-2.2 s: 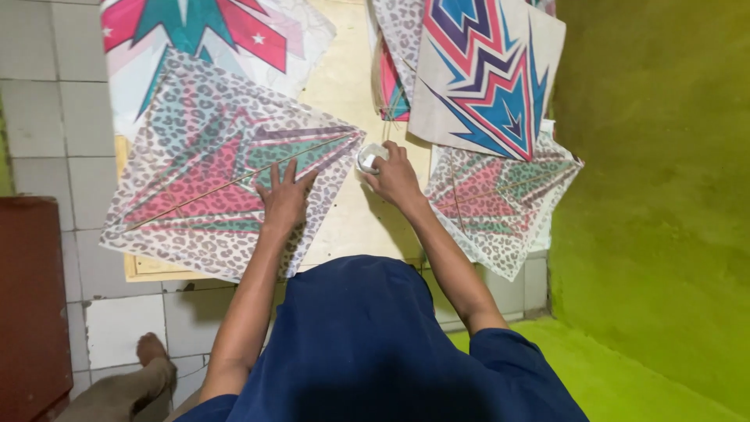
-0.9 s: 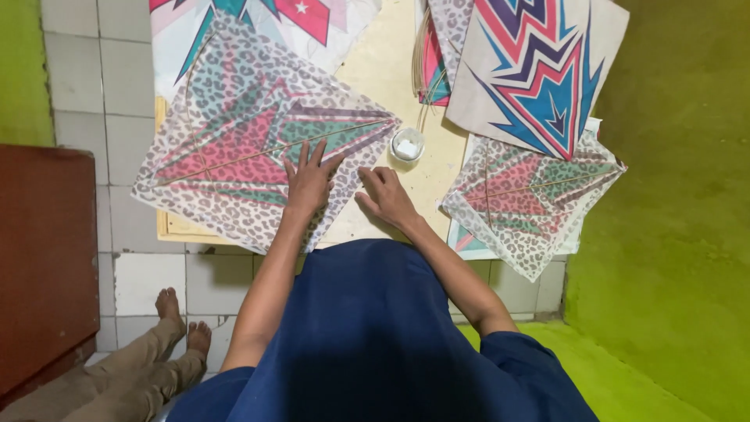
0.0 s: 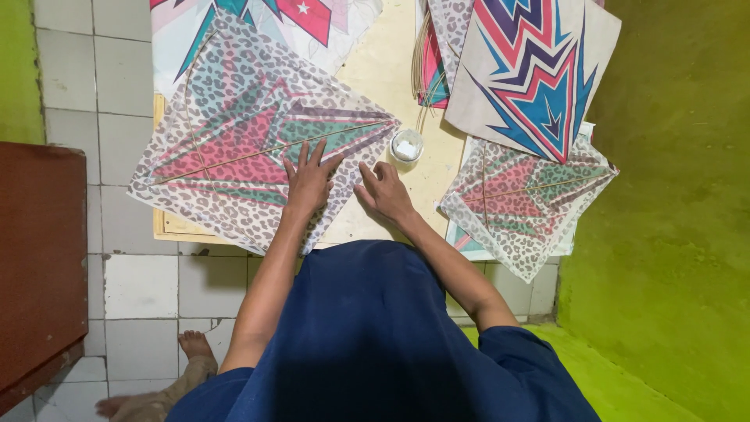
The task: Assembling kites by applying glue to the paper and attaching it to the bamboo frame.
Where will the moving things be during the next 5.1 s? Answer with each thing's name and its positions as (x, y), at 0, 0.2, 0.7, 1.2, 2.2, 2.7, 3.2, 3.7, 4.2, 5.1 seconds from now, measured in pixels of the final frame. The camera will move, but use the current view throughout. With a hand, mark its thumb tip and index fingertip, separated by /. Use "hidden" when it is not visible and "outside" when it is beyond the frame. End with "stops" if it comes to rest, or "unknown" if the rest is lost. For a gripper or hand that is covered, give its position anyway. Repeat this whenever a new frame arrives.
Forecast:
right hand: (355, 187)/(361, 165) (353, 192)/(351, 173) (362, 186)/(363, 167) (360, 180)/(362, 164) (363, 179)/(366, 162) (360, 184)/(362, 165) (358, 188)/(360, 171) (361, 182)/(371, 160) (402, 156)/(415, 143) (404, 158)/(417, 152)

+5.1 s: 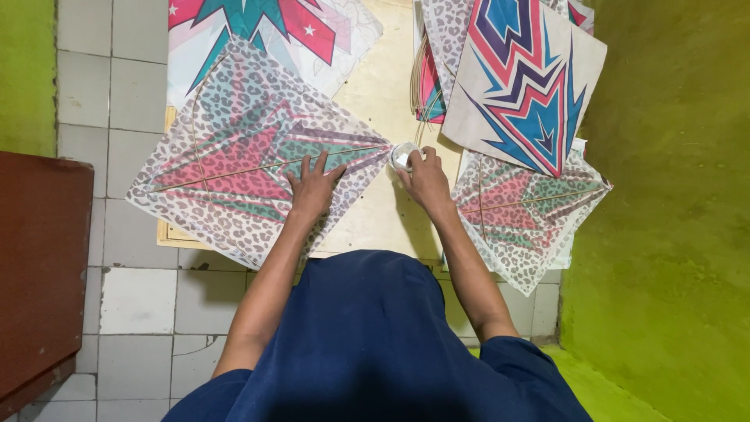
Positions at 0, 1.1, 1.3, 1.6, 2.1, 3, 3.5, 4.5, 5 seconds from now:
right hand: (399, 172)/(412, 166) (354, 204)/(356, 184) (357, 197)/(362, 177) (354, 204)/(356, 186) (353, 205)/(354, 187) (362, 193)/(363, 174) (397, 170)/(408, 163) (401, 171)/(414, 162) (361, 205)/(364, 183)

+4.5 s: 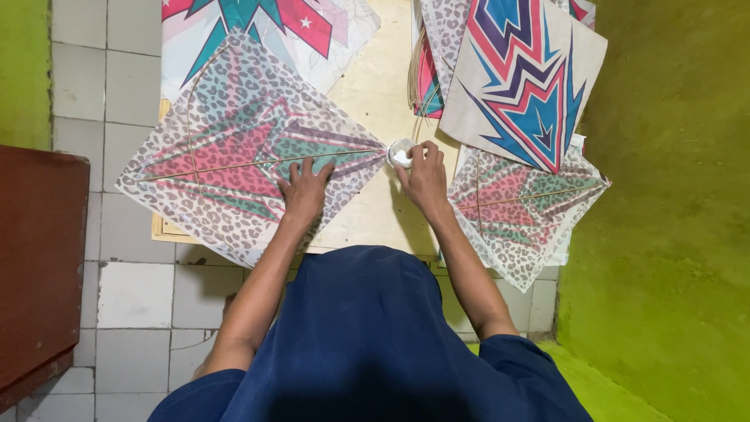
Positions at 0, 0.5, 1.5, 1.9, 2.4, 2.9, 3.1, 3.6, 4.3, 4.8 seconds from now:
large leopard-print paper kite with bamboo frame: (244, 154) (243, 155) (243, 155) (243, 155) (243, 155) (243, 155) (243, 155) (255, 163) stops
right hand: (398, 167)/(411, 159) (358, 201)/(360, 179) (353, 203)/(354, 185) (353, 204)/(353, 185) (357, 196)/(360, 178) (381, 170)/(390, 156) (395, 169)/(407, 156) (401, 164)/(407, 159) (356, 204)/(357, 176) (356, 200)/(365, 174)

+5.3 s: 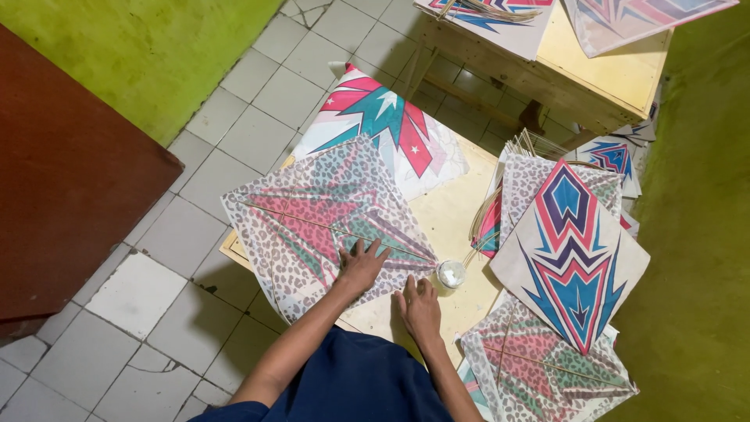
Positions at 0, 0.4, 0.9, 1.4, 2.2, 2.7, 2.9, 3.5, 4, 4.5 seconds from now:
left hand: (365, 274)/(389, 251) (365, 274)/(389, 252) (363, 275)/(388, 252) (361, 274)/(386, 252) (369, 269)/(392, 260) stops
right hand: (397, 292)/(410, 277) (401, 291)/(418, 276) (389, 297)/(406, 280) (395, 298)/(401, 282) (434, 284)/(447, 283) (400, 299)/(408, 281) (396, 296)/(404, 278) (398, 287)/(410, 273) (399, 289)/(409, 275) (409, 288)/(416, 275)

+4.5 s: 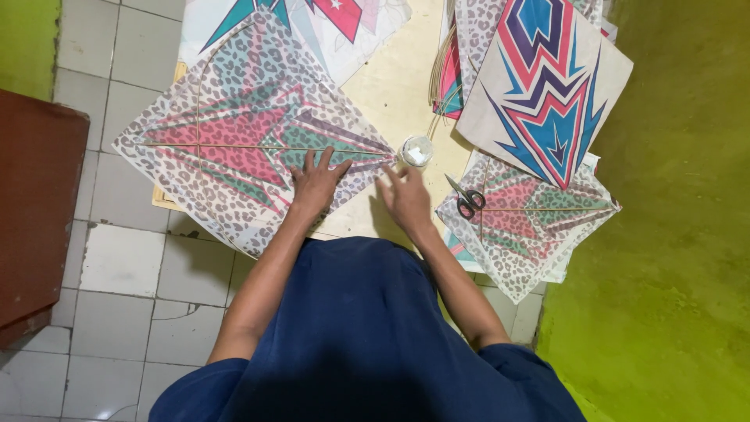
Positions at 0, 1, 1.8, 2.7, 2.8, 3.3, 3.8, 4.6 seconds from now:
left hand: (326, 185)/(349, 164) (351, 187)/(362, 159) (363, 201)/(361, 161) (359, 205)/(360, 159) stops
right hand: (377, 182)/(382, 166) (417, 158)/(424, 150) (368, 194)/(374, 172) (370, 189)/(374, 173) (369, 191)/(372, 174) (371, 184)/(385, 164) (362, 190)/(370, 172) (364, 194)/(370, 175)

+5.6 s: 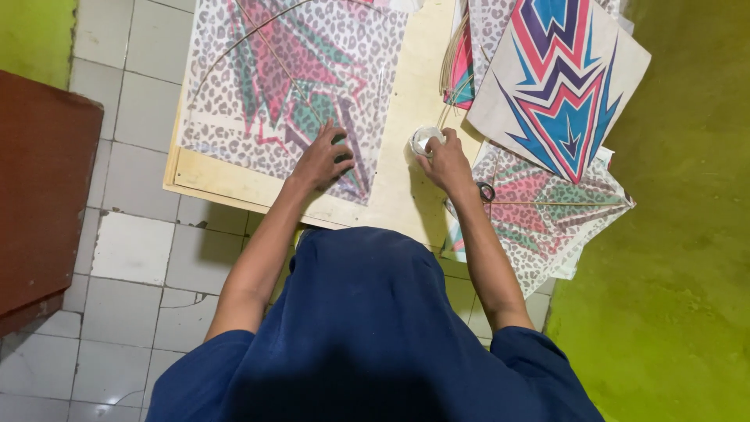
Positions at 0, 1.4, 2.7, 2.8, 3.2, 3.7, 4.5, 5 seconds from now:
left hand: (357, 166)/(351, 158) (340, 195)/(328, 160) (342, 190)/(331, 144) (341, 188)/(329, 140) (331, 180)/(319, 130) (325, 172)/(324, 132) (327, 162)/(324, 136) (338, 188)/(325, 133)
right hand: (419, 157)/(430, 151) (348, 219)/(345, 198) (346, 218)/(344, 201) (345, 214)/(342, 193) (344, 215)/(343, 193) (348, 211)/(349, 188) (350, 208)/(351, 185) (355, 206)/(353, 183)

